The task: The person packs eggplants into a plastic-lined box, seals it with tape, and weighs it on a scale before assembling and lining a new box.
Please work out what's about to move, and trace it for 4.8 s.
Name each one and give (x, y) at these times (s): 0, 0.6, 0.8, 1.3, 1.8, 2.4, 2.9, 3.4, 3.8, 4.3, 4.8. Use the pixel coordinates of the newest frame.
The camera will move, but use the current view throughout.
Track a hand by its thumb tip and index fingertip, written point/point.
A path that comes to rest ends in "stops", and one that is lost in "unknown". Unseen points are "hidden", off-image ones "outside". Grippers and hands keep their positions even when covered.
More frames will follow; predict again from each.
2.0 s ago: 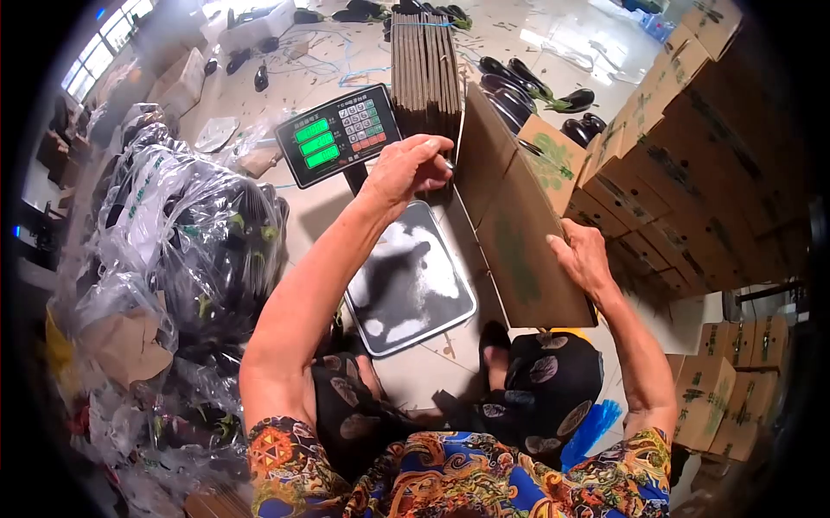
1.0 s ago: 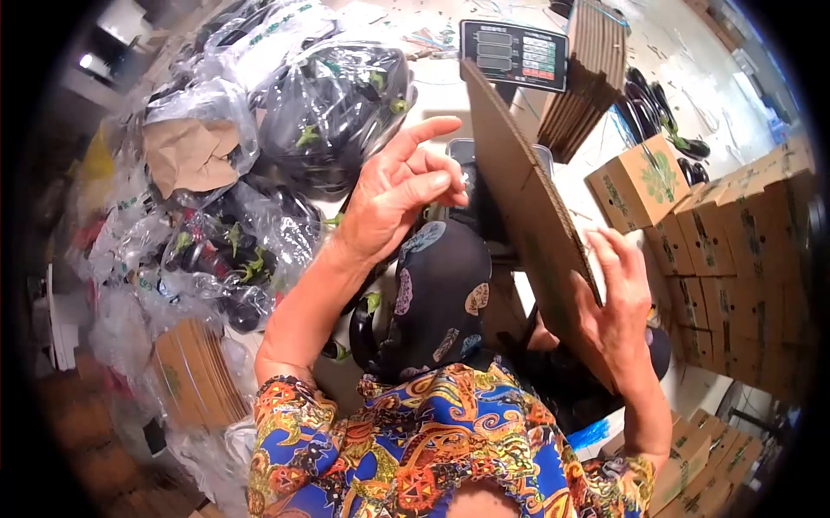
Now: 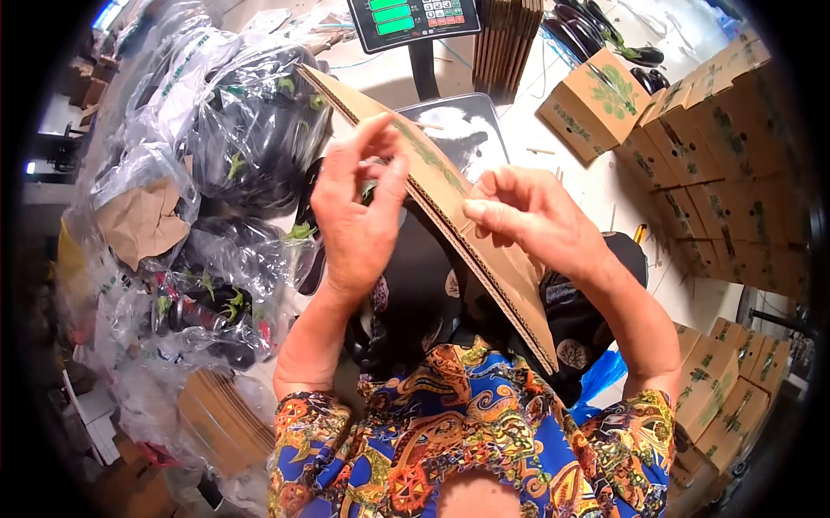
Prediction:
brown cardboard box: (441, 207) (430, 192) (441, 197) (477, 136) (486, 134) (468, 141) (465, 135) (463, 151) (463, 148) (469, 150) (482, 168)
left hand: (399, 160)/(381, 118) (389, 117)/(340, 93) (380, 98)/(335, 77) (340, 58)/(325, 11) (372, 73)/(360, 65) (417, 94)/(420, 91) (357, 82)/(336, 53) (347, 105)/(352, 94) (361, 72)/(370, 69) (412, 63)/(422, 77) (408, 80)/(413, 79)
right hand: (472, 211)/(482, 222) (441, 218)/(470, 210) (471, 189)/(488, 167) (593, 65)/(601, 76) (585, 84)/(584, 88) (462, 97)/(449, 69) (435, 129)/(409, 102) (483, 165)/(492, 95) (485, 173)/(485, 101) (480, 155)/(481, 99) (489, 134)/(511, 98)

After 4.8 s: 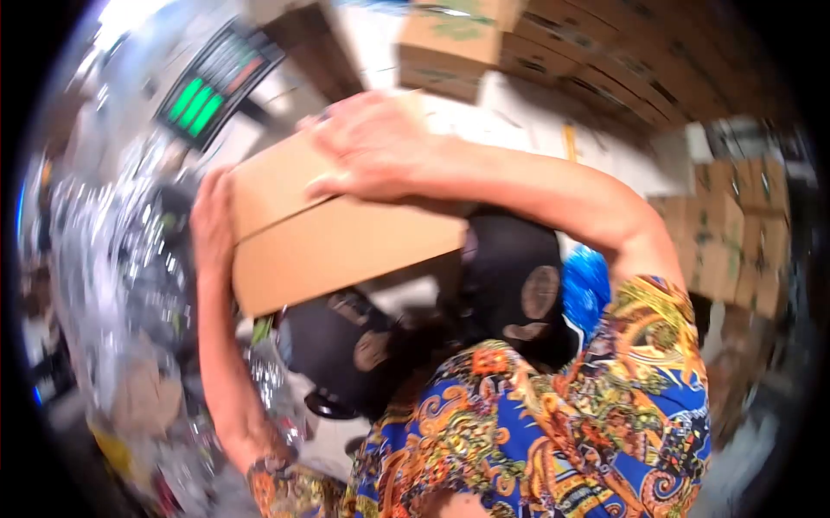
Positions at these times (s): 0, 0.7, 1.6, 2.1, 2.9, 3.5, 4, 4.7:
brown cardboard box: (337, 214) (303, 217) (337, 208) (336, 203) (316, 187) stops
yellow tape dispenser with tape roll: hidden (577, 194) (535, 161) (322, 122) (311, 178) (362, 129) (419, 119) (500, 106)
left hand: (225, 183)/(233, 173) (224, 196)/(222, 173) (216, 177)/(226, 177) (225, 181)/(230, 174) (205, 222)/(239, 207) (292, 220)/(294, 178) (298, 172)/(307, 170) (390, 244)/(353, 148)
right hand: (312, 190)/(319, 127) (324, 147)/(317, 107) (534, 171)/(538, 156) (358, 186)/(334, 99) (357, 213)/(313, 144) (381, 198)/(374, 131) (435, 182)/(418, 137) (524, 180)/(479, 77)

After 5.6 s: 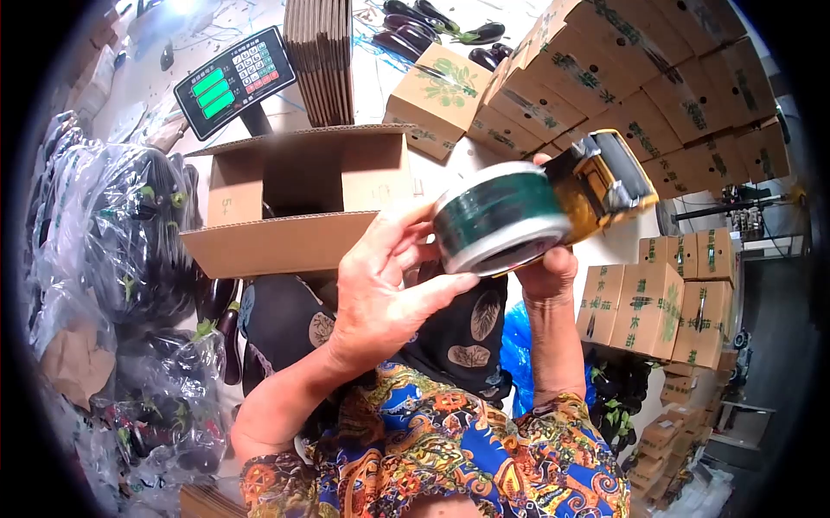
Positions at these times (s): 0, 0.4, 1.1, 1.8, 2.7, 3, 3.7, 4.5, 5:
yellow tape dispenser with tape roll: (547, 205) (543, 219) (544, 212) (579, 246) (594, 271) (595, 278) (584, 286) (587, 291) (592, 292)
left hand: (467, 281)/(440, 197) (512, 283)/(485, 181) (534, 262)/(509, 199) (542, 287)/(533, 221) (544, 311)/(538, 238) (549, 318)/(546, 243) (570, 286)/(569, 269) (567, 292)/(564, 282) (566, 281)/(565, 268)
right hand: (547, 258)/(523, 177) (535, 245)/(508, 199) (565, 227)/(527, 196) (559, 266)/(558, 229) (545, 310)/(585, 250) (571, 294)/(579, 243) (555, 291)/(566, 257) (569, 318)/(580, 255) (593, 322)/(591, 268)

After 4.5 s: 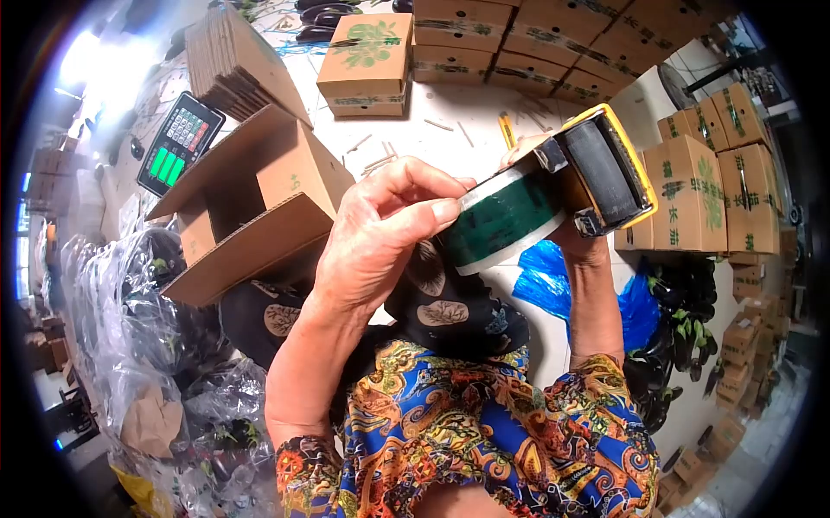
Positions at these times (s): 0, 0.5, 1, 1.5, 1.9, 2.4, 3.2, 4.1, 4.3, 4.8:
brown cardboard box: (246, 205) (246, 205) (246, 205) (246, 205) (246, 205) (246, 205) (242, 213) (259, 233) (250, 233) (234, 242)
yellow tape dispenser with tape roll: (555, 192) (550, 191) (514, 250) (494, 256) (520, 258) (532, 225) (418, 6) (244, 144) (264, 134) (254, 152)
left hand: (453, 205)/(454, 193) (445, 191)/(448, 174) (428, 198)/(427, 182) (421, 206)/(415, 203) (418, 224)/(415, 217) (377, 202)/(383, 205) (206, 215)/(162, 187) (208, 199)/(198, 186) (189, 205)/(190, 192) (197, 204)/(204, 201)
right hand: (540, 233)/(533, 151) (561, 232)/(541, 160) (488, 238)/(543, 192) (491, 234)/(523, 212) (476, 237)/(526, 181) (503, 215)/(520, 178) (387, 50)/(407, 6) (260, 169)/(253, 153) (277, 167)/(275, 147) (270, 180)/(244, 160)

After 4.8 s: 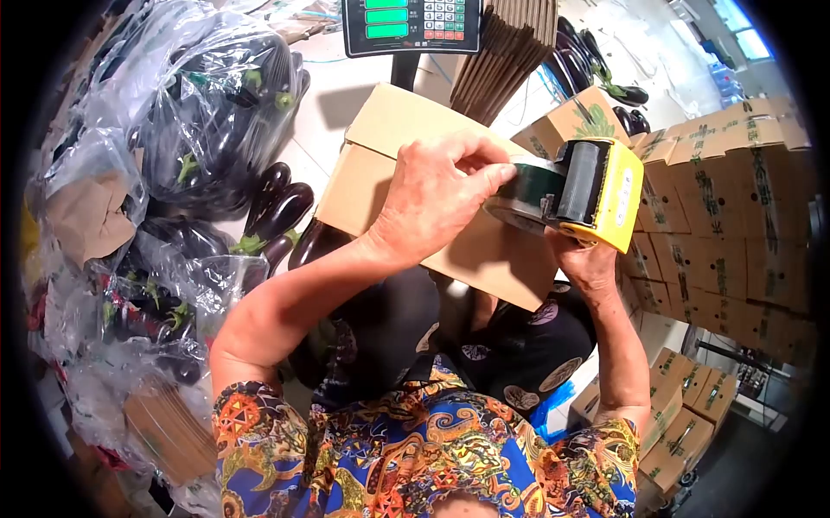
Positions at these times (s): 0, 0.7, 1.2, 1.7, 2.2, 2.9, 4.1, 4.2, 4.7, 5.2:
yellow tape dispenser with tape roll: (571, 194) (561, 188) (544, 168) (490, 161) (500, 158) (511, 172) (448, 162) stops
left hand: (510, 171)/(502, 167) (509, 164)/(506, 172) (489, 140)/(485, 136) (397, 90)/(390, 99) (284, 81)/(292, 78) (334, 104)/(333, 112) (340, 130)/(338, 136) (367, 145)/(364, 149) (371, 123)/(375, 121) (399, 76)/(406, 62)
right hand: (548, 221)/(560, 188) (544, 217)/(549, 187) (536, 199)/(567, 162) (502, 222)/(546, 157) (518, 204)/(548, 151) (526, 212)/(553, 167) (488, 201)/(512, 160) (487, 201)/(513, 159) (485, 197)/(508, 158) (488, 199)/(515, 159)

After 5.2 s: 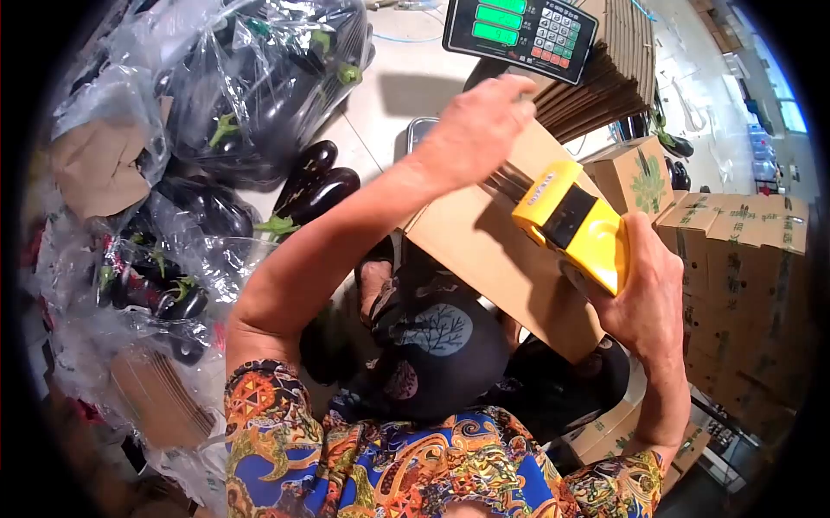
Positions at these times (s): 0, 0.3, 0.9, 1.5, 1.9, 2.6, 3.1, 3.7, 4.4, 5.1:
brown cardboard box: (508, 236) (518, 244) (521, 231) (526, 237) (523, 229) (525, 236) (525, 236) (473, 200) (531, 253) (493, 251)
yellow tape dispenser with tape roll: (572, 229) (592, 253) (638, 334) (606, 313) (595, 331) (573, 292) (586, 334) (586, 334) hidden hidden
left hand: (535, 109)/(534, 90) (526, 162)/(534, 139) (509, 143)/(530, 130) (539, 138)/(534, 112) (526, 143)/(531, 122) (542, 143)/(537, 115) (552, 139)/(531, 106) (445, 59)/(434, 78) (526, 162)/(491, 133) (456, 153)/(456, 162)
right hand: (585, 268)/(622, 238) (592, 273)/(625, 245) (630, 350)/(654, 336) (588, 317)/(604, 306) (583, 338)/(597, 332) (564, 298)/(568, 285) (640, 272)/(632, 254) (567, 238)/(535, 235) (477, 353)/(487, 339) (596, 229)/(577, 226)

